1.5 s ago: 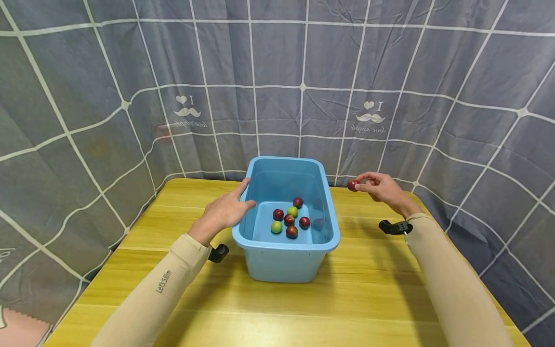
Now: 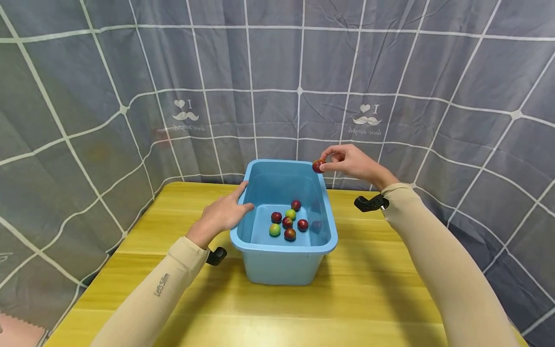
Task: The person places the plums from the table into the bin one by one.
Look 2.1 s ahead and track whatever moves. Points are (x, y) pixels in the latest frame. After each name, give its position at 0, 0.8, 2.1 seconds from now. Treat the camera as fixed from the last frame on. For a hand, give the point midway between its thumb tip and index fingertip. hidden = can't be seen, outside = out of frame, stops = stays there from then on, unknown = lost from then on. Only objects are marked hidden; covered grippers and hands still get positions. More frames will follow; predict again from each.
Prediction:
red plum: (317, 167) (298, 170) (284, 192)
right hand: (318, 165) (296, 168) (280, 190)

